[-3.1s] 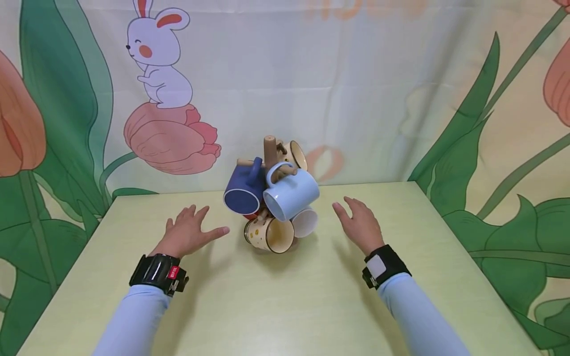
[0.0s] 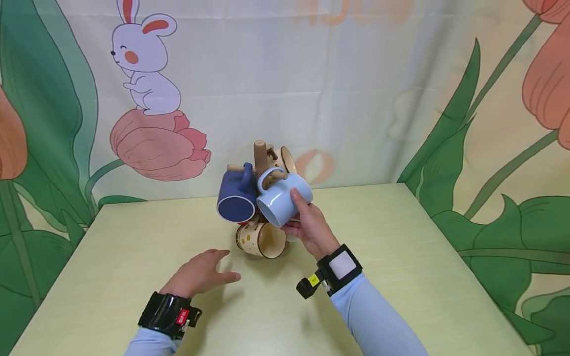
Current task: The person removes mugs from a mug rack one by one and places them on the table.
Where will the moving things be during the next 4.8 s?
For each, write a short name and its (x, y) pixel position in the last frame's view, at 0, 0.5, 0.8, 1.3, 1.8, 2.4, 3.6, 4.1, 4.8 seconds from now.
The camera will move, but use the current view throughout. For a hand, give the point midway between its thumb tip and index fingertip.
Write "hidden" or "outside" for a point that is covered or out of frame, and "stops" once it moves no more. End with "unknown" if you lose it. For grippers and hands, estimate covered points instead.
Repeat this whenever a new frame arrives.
light blue mug: (284, 199) (290, 199) (297, 204) (307, 215) (307, 225) (293, 239) (277, 251) (273, 255) (232, 263)
right hand: (287, 193) (293, 193) (298, 196) (308, 205) (305, 212) (289, 227) (276, 240) (284, 234) (314, 231)

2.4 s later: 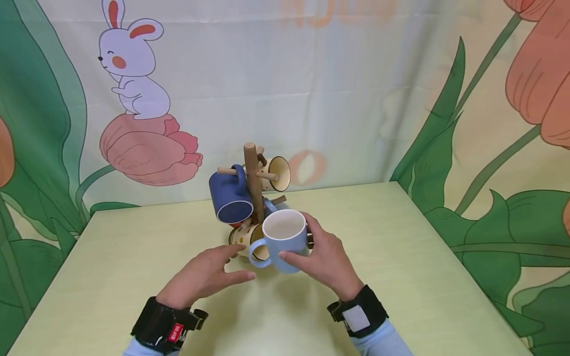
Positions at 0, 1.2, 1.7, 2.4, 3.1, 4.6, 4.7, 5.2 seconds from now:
light blue mug: (286, 240) (271, 252) (267, 257) (227, 270) (179, 253) (154, 228) stops
left hand: (248, 251) (253, 261) (246, 259) (208, 267) (171, 252) (151, 236) stops
right hand: (281, 228) (269, 241) (277, 235) (308, 232) (309, 237) (315, 240) stops

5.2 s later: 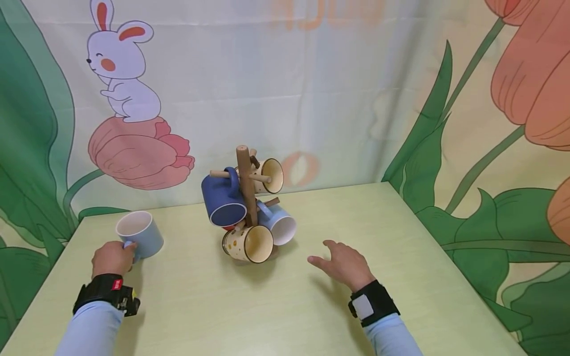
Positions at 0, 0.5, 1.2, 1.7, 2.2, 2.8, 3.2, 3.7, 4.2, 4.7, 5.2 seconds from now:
dark blue mug: (224, 200) (224, 200) (224, 200) (224, 200) (224, 200) (224, 200) (233, 202) (240, 205) (247, 206) (255, 208) (261, 209)
wooden mug rack: (248, 193) (248, 193) (248, 193) (248, 193) (248, 193) (249, 194) (252, 192) (256, 190) (257, 186) (260, 182) (261, 180)
left hand: (143, 242) (142, 240) (138, 220) (173, 190) (212, 175) (221, 177) (226, 179) (230, 182) (234, 184) (242, 186) (247, 186)
right hand: (308, 243) (308, 244) (306, 241) (298, 223) (276, 194) (260, 183) (266, 180) (269, 176) (271, 172) (273, 167) (275, 162)

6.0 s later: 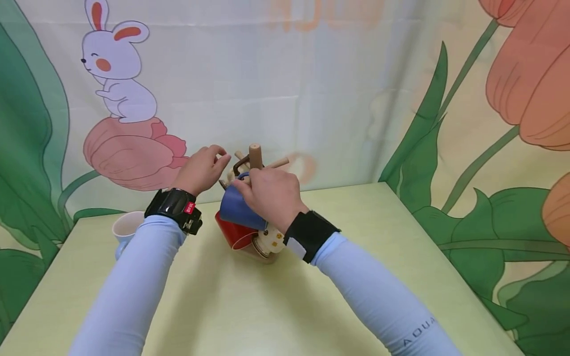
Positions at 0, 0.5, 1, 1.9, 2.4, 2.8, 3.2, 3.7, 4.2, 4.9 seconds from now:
dark blue mug: (239, 207) (237, 207) (236, 208) (244, 206) (253, 206) (259, 204) (265, 203) (269, 201) (271, 200) (274, 199)
wooden mug rack: (256, 163) (256, 161) (256, 162) (258, 163) (261, 164) (262, 169) (262, 173) (262, 176) stops
left hand: (228, 159) (241, 156) (242, 158) (240, 158) (237, 160) (236, 161) (238, 164) (237, 167) stops
right hand: (246, 189) (244, 188) (244, 188) (251, 189) (257, 187) (265, 185) (271, 183) (274, 178) stops

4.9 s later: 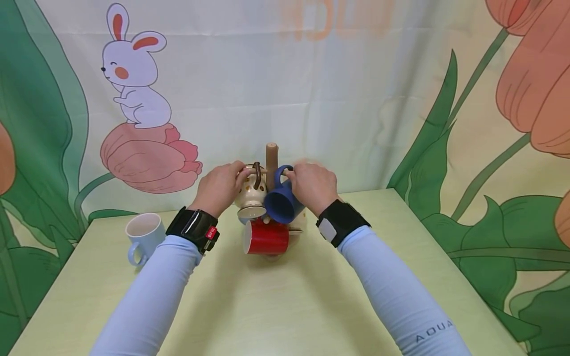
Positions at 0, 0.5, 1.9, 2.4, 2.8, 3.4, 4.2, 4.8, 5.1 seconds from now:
dark blue mug: (283, 203) (284, 203) (284, 201) (283, 202) (283, 202) (291, 199) (311, 199) (320, 210) (316, 221)
left hand: (248, 174) (247, 174) (220, 242) (220, 245) (220, 247) (221, 249) stops
right hand: (285, 179) (284, 178) (284, 202) (283, 200) (283, 201) (289, 200) (305, 199) (309, 207) (305, 215)

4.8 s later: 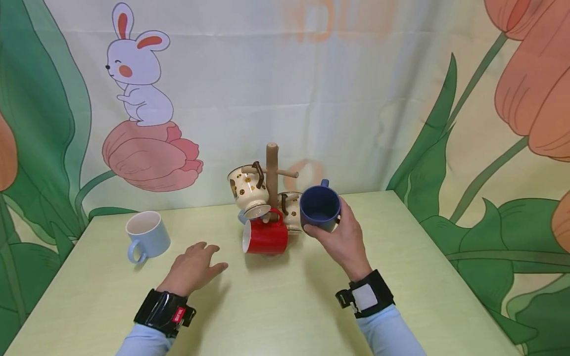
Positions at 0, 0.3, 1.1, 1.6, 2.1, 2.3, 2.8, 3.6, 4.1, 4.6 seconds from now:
dark blue mug: (320, 210) (316, 220) (298, 259) (285, 283) (281, 298) (281, 299) (283, 299) (269, 290) (243, 276) (215, 251)
left hand: (223, 249) (225, 249) (236, 250) (252, 256) (265, 279) (262, 282) (263, 287) (248, 285) (223, 275) (203, 259)
right hand: (308, 206) (304, 214) (288, 245) (277, 266) (273, 277) (273, 279) (277, 275) (283, 251) (298, 247) (300, 250)

